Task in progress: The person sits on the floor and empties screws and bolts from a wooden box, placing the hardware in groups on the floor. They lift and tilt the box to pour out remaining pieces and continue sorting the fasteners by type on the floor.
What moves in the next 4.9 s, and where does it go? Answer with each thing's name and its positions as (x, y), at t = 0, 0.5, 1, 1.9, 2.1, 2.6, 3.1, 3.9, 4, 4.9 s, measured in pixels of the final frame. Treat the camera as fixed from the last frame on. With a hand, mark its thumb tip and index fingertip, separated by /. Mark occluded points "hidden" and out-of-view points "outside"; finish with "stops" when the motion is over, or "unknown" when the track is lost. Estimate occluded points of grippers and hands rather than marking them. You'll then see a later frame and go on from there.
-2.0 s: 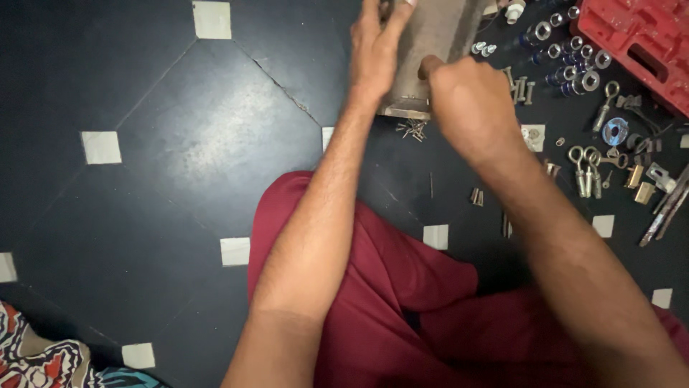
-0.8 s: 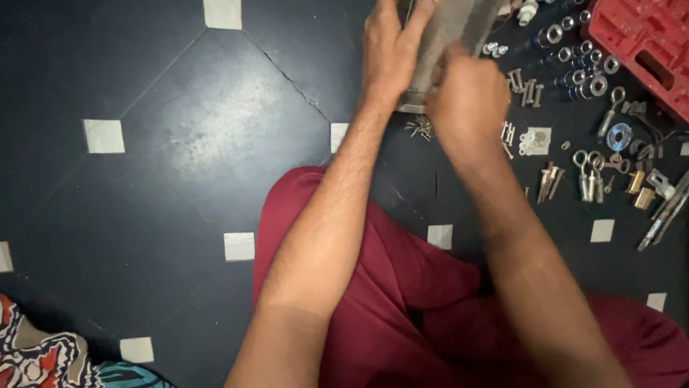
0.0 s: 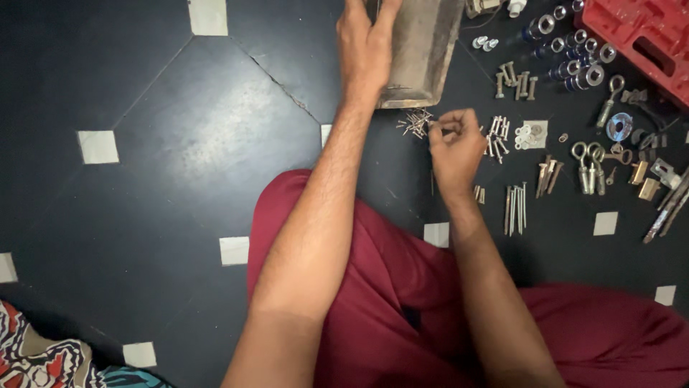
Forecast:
wooden box: (416, 45) (415, 43) (420, 35) (419, 32) (420, 33) (419, 30) (414, 46) (414, 46) (415, 44) (417, 32)
right hand: (435, 124)/(444, 121) (471, 97)/(479, 89) (406, 80)/(400, 73) (401, 80)/(405, 51) (399, 78)/(407, 53) (398, 71)/(415, 29) (431, 131)/(452, 120) (454, 114)/(462, 105) (458, 104)/(467, 97) (390, 74)/(397, 61)

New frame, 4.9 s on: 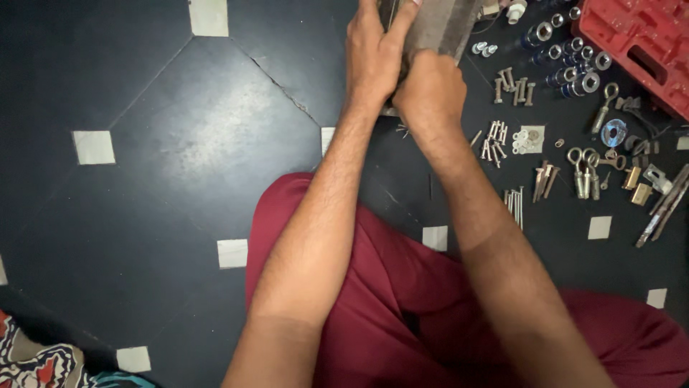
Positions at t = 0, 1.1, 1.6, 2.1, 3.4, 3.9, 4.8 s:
wooden box: (431, 39) (432, 40) (422, 49) (418, 51) (353, 6) (372, 51) (490, 61)
small nail: hidden hidden (446, 115) (436, 125) hidden hidden hidden
left hand: (414, 0)/outside (411, 2)/outside outside outside (330, 2)/(318, 12) (343, 53)/(350, 51) (439, 106)/(501, 77)
right hand: (401, 80)/(409, 67) (394, 78)/(397, 71) (451, 116)/(464, 107) (440, 127)/(447, 120) (469, 213)/(474, 203) (475, 210)/(481, 197) (480, 205)/(489, 190)

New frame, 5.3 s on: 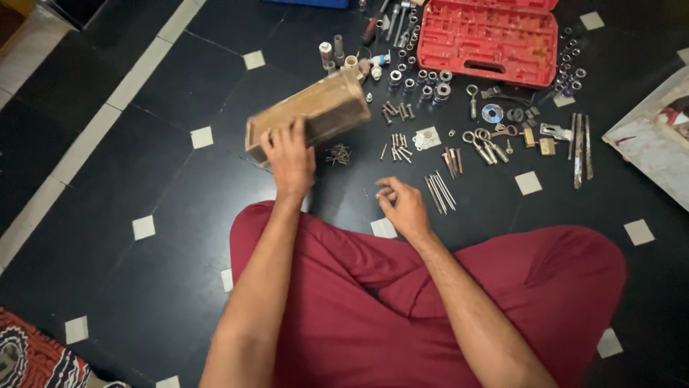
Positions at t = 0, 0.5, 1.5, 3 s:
wooden box: (308, 116) (273, 132) (259, 123) (236, 131)
left hand: (311, 149)/(299, 115) (259, 143)/(276, 141) (253, 126)/(265, 136) (237, 130)/(237, 153)
right hand: (382, 197)/(379, 183) (380, 191)/(384, 175) (382, 200)/(382, 184) (375, 211)/(374, 200)

